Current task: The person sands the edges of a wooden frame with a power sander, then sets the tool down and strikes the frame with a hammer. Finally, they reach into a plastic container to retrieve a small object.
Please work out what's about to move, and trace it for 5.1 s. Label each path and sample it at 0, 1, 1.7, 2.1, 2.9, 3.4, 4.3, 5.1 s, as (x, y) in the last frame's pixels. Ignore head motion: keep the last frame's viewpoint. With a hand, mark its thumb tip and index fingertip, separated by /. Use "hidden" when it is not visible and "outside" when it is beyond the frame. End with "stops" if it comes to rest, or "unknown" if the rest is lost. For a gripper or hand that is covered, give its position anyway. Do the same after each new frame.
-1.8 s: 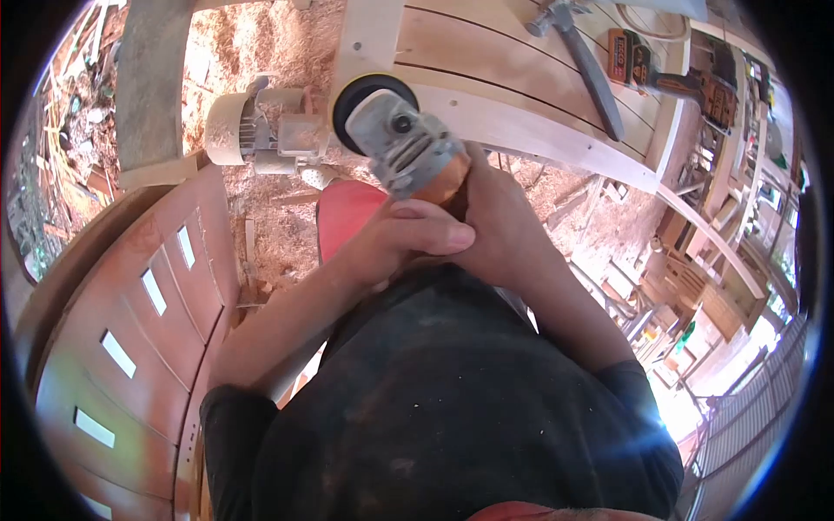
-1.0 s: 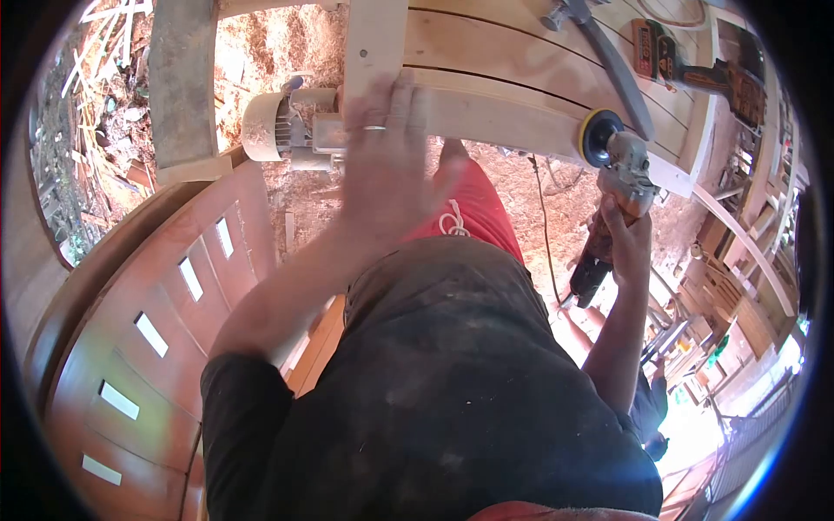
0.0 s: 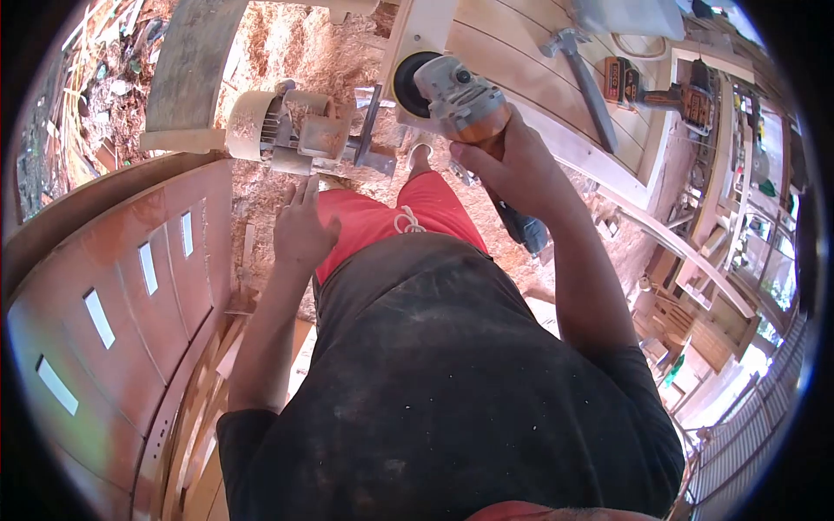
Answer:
orange and black disc sander: (485, 130) (500, 64) (473, 129) (473, 133) (560, 164) (485, 109) (525, 150) (600, 262)
left hand: (332, 217)/(310, 175) (336, 195)/(318, 162) (343, 172)/(323, 140) (335, 119)/(326, 109) (397, 86)/(365, 65) (295, 156)/(294, 155) (394, 88)/(386, 53) (514, 330)/(512, 306)
right hand: (461, 147)/(488, 121) (477, 87)/(495, 64) (467, 152)/(489, 121) (467, 154)/(497, 131) (541, 165)/(548, 155) (458, 130)/(486, 109) (508, 171)/(531, 153) (593, 268)/(598, 257)

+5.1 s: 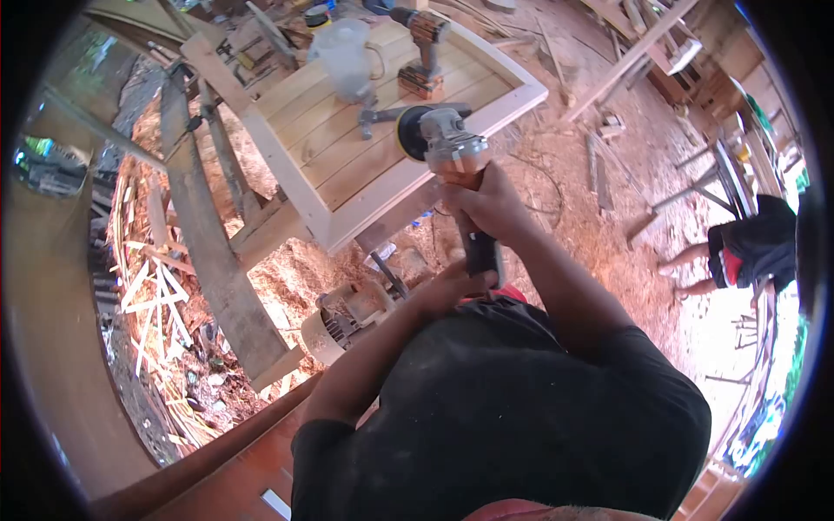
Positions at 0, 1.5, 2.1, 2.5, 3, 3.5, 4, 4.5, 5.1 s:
orange and black disc sander: (465, 180) (574, 125) (440, 101) (400, 111) (381, 109) (363, 108) (379, 160) (368, 187) (375, 181)
left hand: (489, 274)/(493, 264) (589, 167)/(583, 165) (368, 211)/(332, 212) (372, 208)/(334, 213) (384, 196)/(353, 197) (447, 121)/(428, 124) (397, 161)/(392, 164) (375, 179)/(388, 183) (381, 172)/(395, 178)
right hand: (446, 192)/(449, 183) (578, 122)/(568, 125) (438, 112)/(436, 111) (393, 107)/(394, 122) (375, 102)/(376, 123) (361, 114)/(358, 119) (391, 174)/(376, 151) (377, 201)/(370, 176) (388, 192)/(371, 172)

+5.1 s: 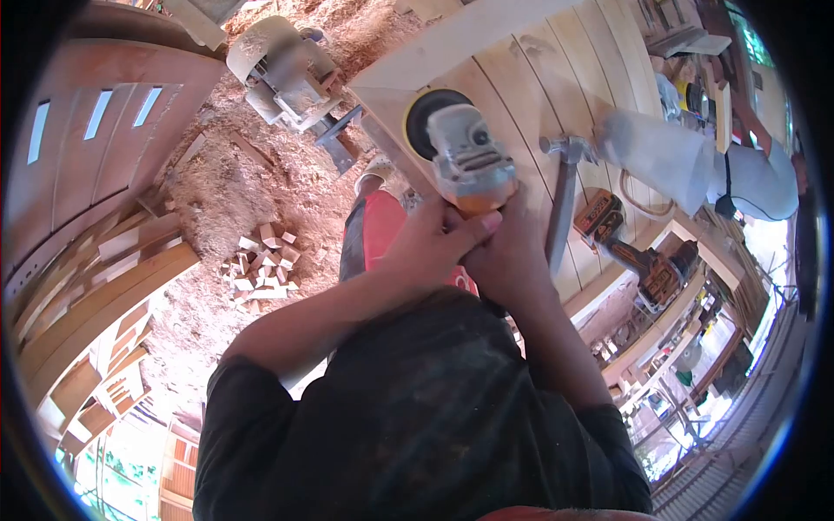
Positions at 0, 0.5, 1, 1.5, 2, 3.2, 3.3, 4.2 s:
orange and black disc sander: (477, 195) (485, 216) (511, 246) (426, 142) (543, 233) (590, 112) (590, 103) (599, 87)
left hand: (491, 216)/(478, 222) (495, 234)/(491, 227) (518, 267)/(513, 257) (431, 168)/(442, 161) (523, 273)/(520, 262) (516, 164)/(520, 112) (522, 148)/(526, 92) (548, 119)/(562, 65)
right hand: (455, 225)/(494, 188) (462, 235)/(498, 196) (481, 259)/(517, 232) (425, 187)/(454, 156) (525, 254)/(556, 234) (524, 275)/(540, 262) (525, 284)/(542, 274) (529, 281)/(547, 274)

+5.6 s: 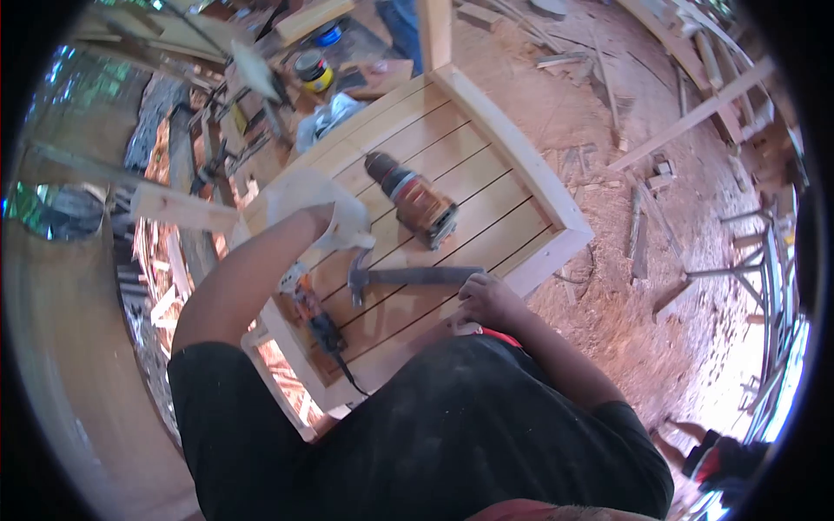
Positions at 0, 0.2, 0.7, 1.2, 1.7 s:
gray claw hammer: (410, 276) (410, 276) (410, 276) (402, 278) (463, 325)
left hand: (371, 243)/(356, 238) (364, 243)/(353, 236) (316, 213)/(314, 209) (286, 305)/(289, 299) (327, 317)/(328, 312)
right hand: (463, 316)/(464, 298) (466, 313)/(465, 299) (461, 306)/(462, 288) (453, 296)/(448, 278) (493, 337)/(494, 321)

